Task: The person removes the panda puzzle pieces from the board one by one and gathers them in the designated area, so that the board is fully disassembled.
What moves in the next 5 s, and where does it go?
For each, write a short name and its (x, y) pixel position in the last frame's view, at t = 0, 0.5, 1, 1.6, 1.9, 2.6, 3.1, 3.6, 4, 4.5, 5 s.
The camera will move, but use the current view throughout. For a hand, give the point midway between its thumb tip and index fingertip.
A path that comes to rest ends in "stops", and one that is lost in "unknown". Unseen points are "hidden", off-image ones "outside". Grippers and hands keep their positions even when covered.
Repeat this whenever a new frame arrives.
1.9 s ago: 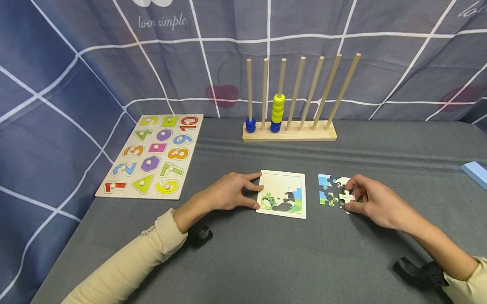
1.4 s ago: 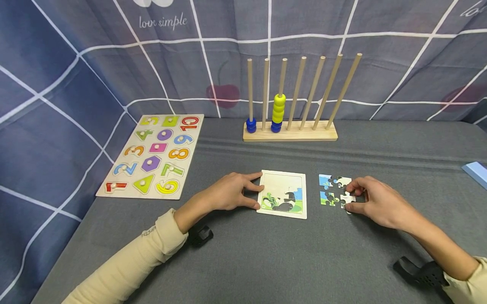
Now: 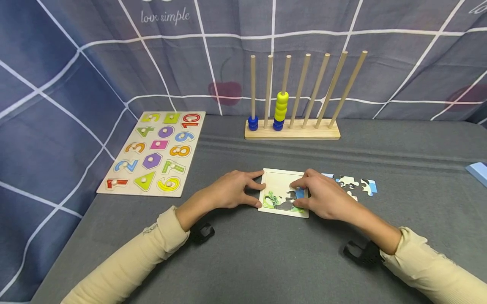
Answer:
blue sky and panda edge puzzle piece: (297, 193) (297, 192) (298, 192) (296, 191) (302, 191) (346, 200) (378, 204) (373, 206) stops
right hand: (291, 197) (291, 197) (294, 196) (294, 195) (299, 195) (345, 204) (379, 208) (371, 207) (374, 208) (375, 209) (370, 204)

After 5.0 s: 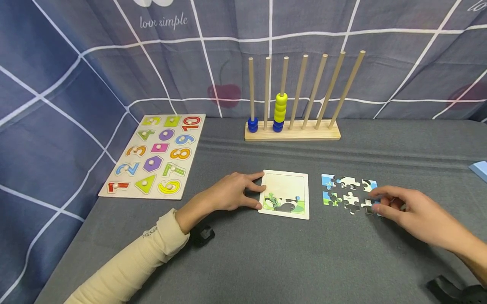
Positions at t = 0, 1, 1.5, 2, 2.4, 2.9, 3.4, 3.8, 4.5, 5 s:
green leafy corner puzzle piece: (270, 203) (270, 202) (270, 202) (270, 202) (270, 202) (270, 202) (272, 203) (286, 201) (322, 216) (330, 220)
right hand: (371, 204) (274, 209) (270, 206) (269, 206) (270, 201) (271, 200) (275, 200) (288, 198) (325, 214) (332, 215)

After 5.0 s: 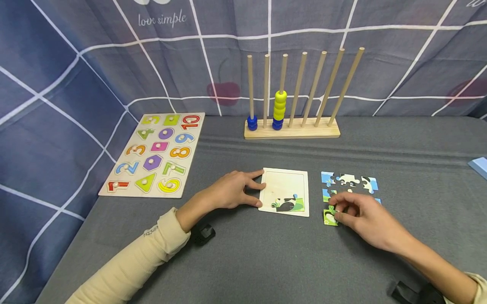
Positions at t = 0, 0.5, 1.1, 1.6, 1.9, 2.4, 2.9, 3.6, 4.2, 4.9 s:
right hand: (331, 213) (326, 216) (327, 217) (317, 214) (297, 211) (284, 206) (285, 205) stops

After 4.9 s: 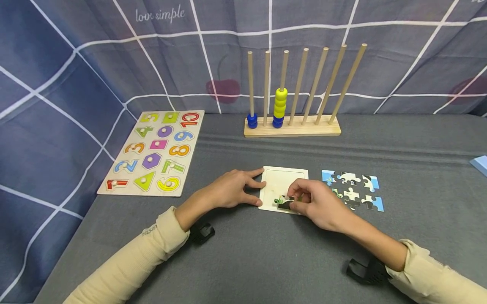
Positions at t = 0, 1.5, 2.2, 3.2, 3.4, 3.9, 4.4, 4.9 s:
black panda body puzzle piece: (285, 203) (339, 215) (354, 216) (353, 219) stops
right hand: (289, 204) (343, 215) (361, 220) (357, 224) (358, 225) (358, 223) (337, 211) (300, 203)

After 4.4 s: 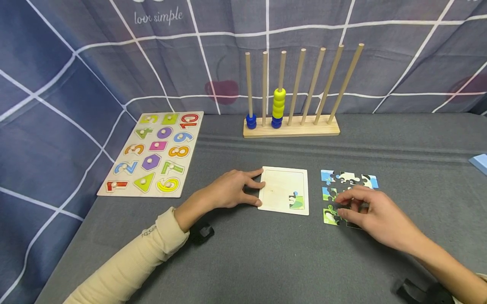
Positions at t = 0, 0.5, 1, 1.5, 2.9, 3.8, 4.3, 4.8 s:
green grass and panda corner puzzle piece: (297, 201) (297, 201) (297, 201) (297, 200) (305, 204) (373, 222) (381, 225) (378, 224)
right hand: (336, 211) (298, 202) (296, 206) (295, 205) (306, 201) (374, 217) (382, 223) (379, 222)

